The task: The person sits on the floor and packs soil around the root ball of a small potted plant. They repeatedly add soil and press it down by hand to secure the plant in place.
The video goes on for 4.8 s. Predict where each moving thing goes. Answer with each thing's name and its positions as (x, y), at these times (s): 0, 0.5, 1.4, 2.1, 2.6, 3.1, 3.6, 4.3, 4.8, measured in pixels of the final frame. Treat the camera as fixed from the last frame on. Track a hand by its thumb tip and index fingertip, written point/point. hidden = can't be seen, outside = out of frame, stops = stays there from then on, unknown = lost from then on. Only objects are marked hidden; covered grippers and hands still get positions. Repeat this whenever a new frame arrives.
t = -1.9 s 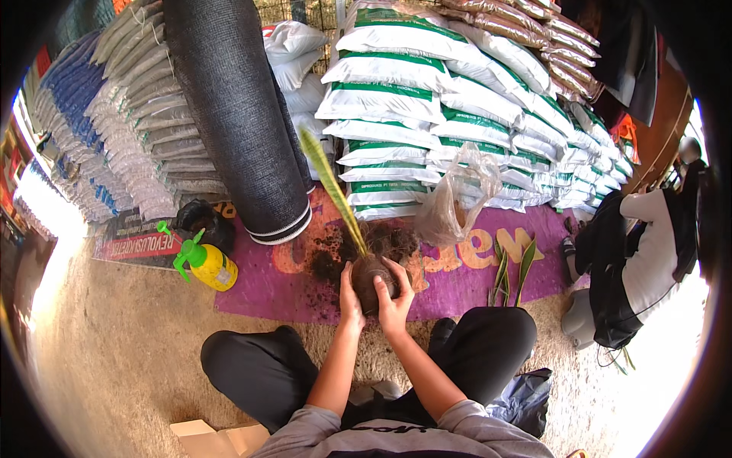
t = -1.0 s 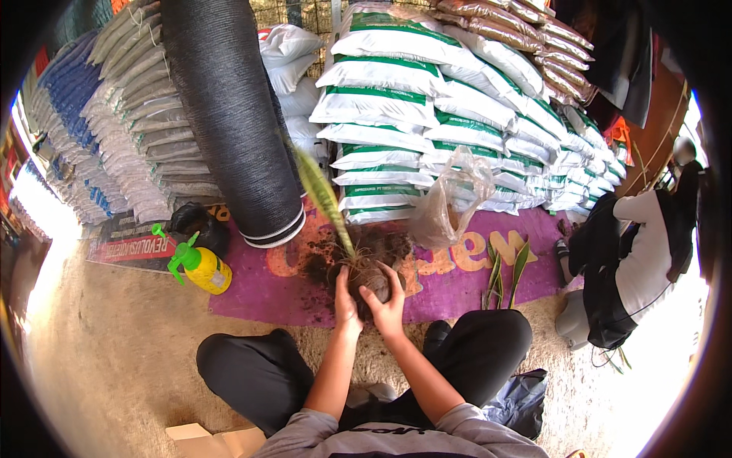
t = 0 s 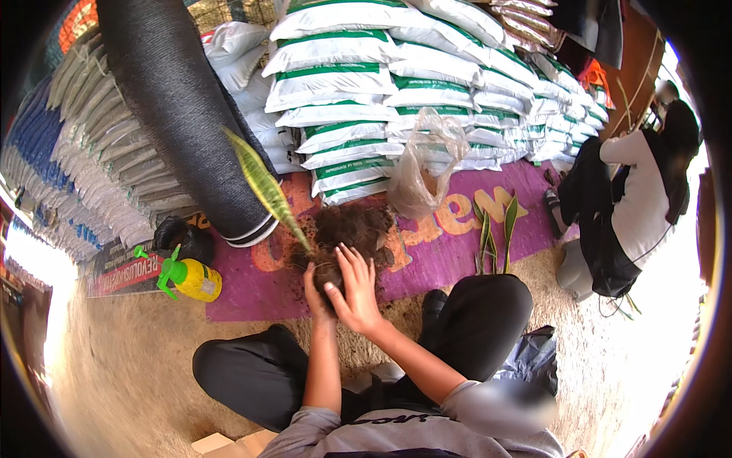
snake plant with soil root ball: (327, 276) (310, 291) (319, 285) (322, 282) (322, 279) (319, 281) (322, 276) (334, 272) (340, 272)
left hand: (309, 265)/(329, 256) (284, 278)/(300, 270) (293, 276)/(311, 267) (294, 273)/(315, 264) (294, 271)/(315, 262) (294, 272)/(309, 263) (293, 269)/(309, 257) (307, 265)/(323, 252) (317, 267)/(334, 254)
right hand: (328, 284)/(341, 249) (327, 284)/(330, 263) (345, 255)/(343, 235) (357, 234)/(365, 229) (371, 236)/(384, 223) (342, 239)/(349, 225) (357, 211)/(364, 209) (334, 258)/(338, 239) (336, 270)/(336, 252)

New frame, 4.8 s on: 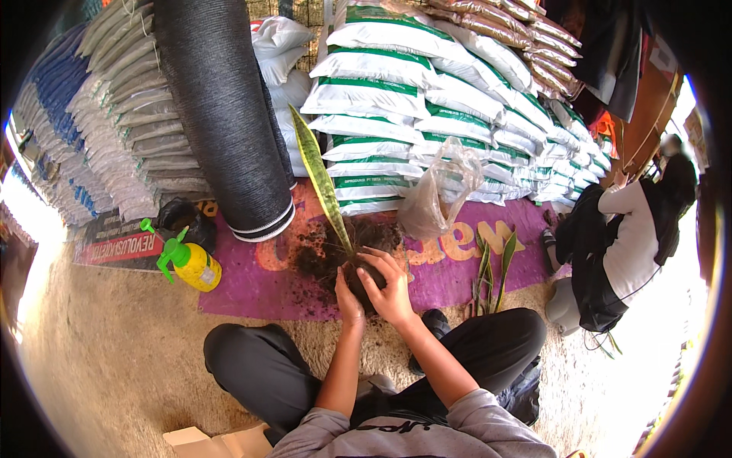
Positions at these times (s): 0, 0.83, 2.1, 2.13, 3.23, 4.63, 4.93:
snake plant with soil root ball: (360, 276) (356, 284) (379, 274) (376, 275) (349, 280) (354, 282) (376, 268)
left hand: (334, 269)/(352, 258) (329, 275)/(352, 263) (343, 269)/(367, 253) (342, 269)/(367, 254) (323, 273)/(346, 254) (330, 272)/(353, 257) (341, 258)/(361, 253)
right hand: (361, 272)/(363, 256) (355, 287)/(359, 262) (373, 279)/(391, 252) (373, 280)/(389, 252) (335, 303)/(334, 267) (369, 277)/(360, 256) (410, 252)/(390, 241)

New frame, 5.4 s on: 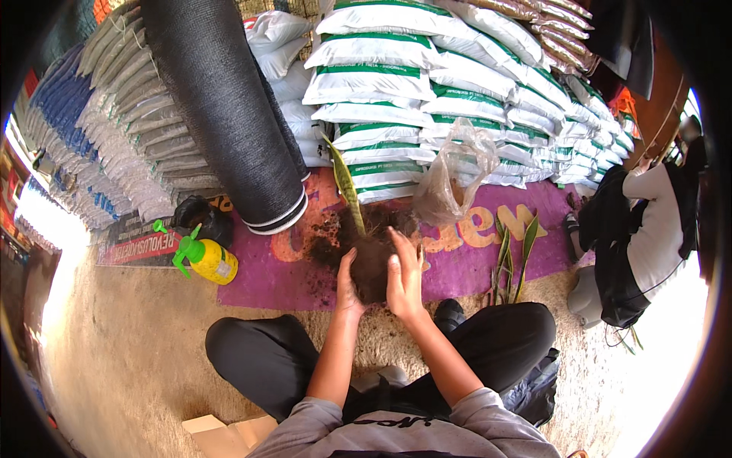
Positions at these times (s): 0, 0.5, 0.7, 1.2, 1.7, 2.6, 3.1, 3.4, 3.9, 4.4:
snake plant with soil root ball: (371, 264) (364, 268) (358, 264) (364, 266) (361, 272) (376, 262) (360, 267) (353, 265) (376, 262) (368, 273)
left hand: (349, 249)/(370, 244) (341, 254)/(359, 247) (341, 255)/(358, 248) (346, 251)/(364, 248) (333, 257)/(360, 248) (342, 252)/(367, 246) (336, 258)/(364, 244) (333, 260)/(354, 246) (334, 253)/(356, 242) (345, 260)/(369, 251)
right hand: (392, 256)/(394, 229) (385, 251)/(391, 219) (366, 268)/(376, 235) (366, 273)/(376, 243) (390, 266)/(403, 228) (390, 253)/(390, 236) (372, 272)/(384, 237) (351, 277)/(359, 235) (378, 259)/(390, 232) (377, 278)/(392, 240)

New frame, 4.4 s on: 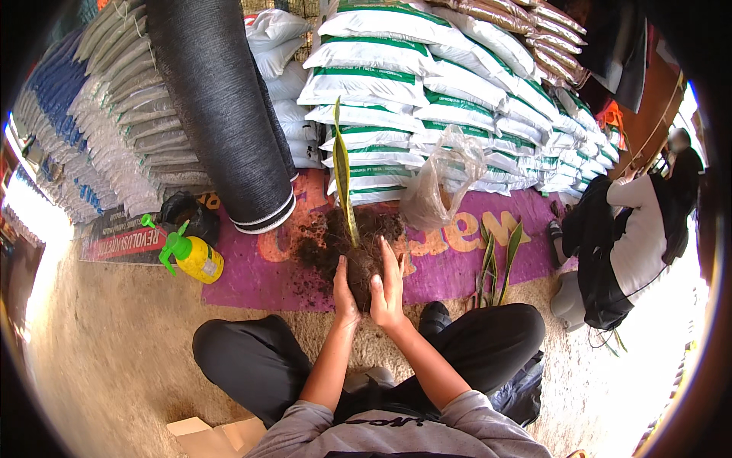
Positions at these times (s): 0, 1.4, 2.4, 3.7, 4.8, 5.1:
left hand: (338, 259)/(361, 252) (329, 256)/(348, 250) (337, 258)/(358, 252) (330, 254)/(347, 241) (326, 258)/(344, 253) (326, 258)/(348, 253)
right hand: (371, 277)/(386, 240) (365, 271)/(380, 233) (348, 283)/(369, 241) (359, 268)/(379, 238) (342, 280)/(355, 246) (347, 281)/(359, 247)

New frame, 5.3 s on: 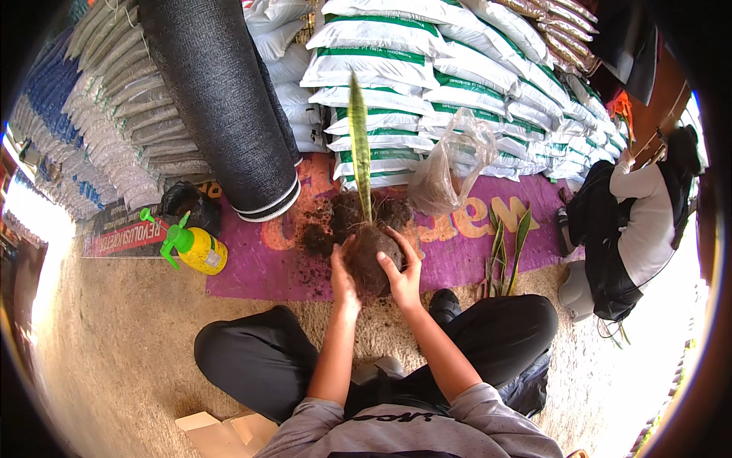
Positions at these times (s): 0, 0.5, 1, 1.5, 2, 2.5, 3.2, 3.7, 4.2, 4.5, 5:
snake plant with soil root ball: (371, 256) (371, 263) (368, 261) (368, 262) (362, 266) (367, 254) (354, 256) (382, 244) (350, 250) (352, 246) (372, 244)
left hand: (332, 245)/(358, 238) (348, 247)/(369, 242) (342, 245)/(364, 235) (346, 248)/(367, 239) (338, 251)/(362, 237) (334, 249)/(354, 236) (332, 244)/(354, 235) (344, 237)/(364, 227) (326, 245)/(350, 234) (314, 248)/(336, 235) (349, 228)/(373, 221)
right hand: (373, 259)/(385, 234) (385, 257)/(399, 223) (380, 243)/(391, 215) (364, 263)/(395, 222) (358, 271)/(378, 217) (372, 255)/(394, 215) (347, 274)/(365, 224) (372, 254)/(395, 212) (342, 269)/(361, 223) (342, 263)/(369, 215) (366, 252)/(387, 209)

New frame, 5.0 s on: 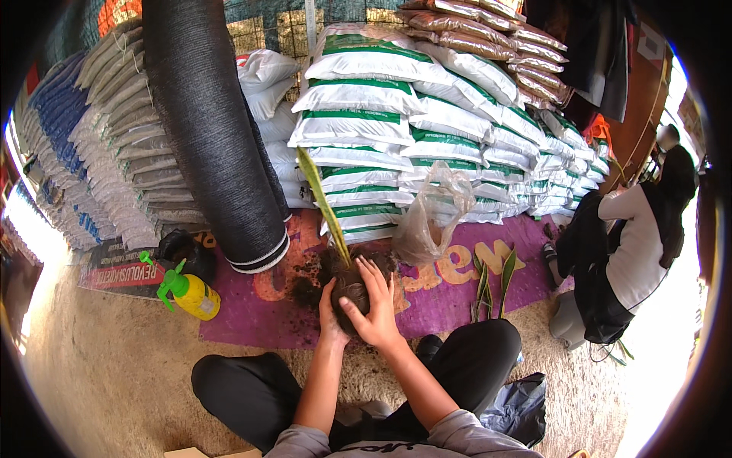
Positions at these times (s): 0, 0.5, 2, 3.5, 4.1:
snake plant with soil root ball: (350, 293) (364, 286) (346, 297) stops
right hand: (343, 300)/(362, 261) (356, 293)/(377, 261) (338, 308)/(358, 268) (335, 308)/(344, 275) (333, 306)/(356, 270)

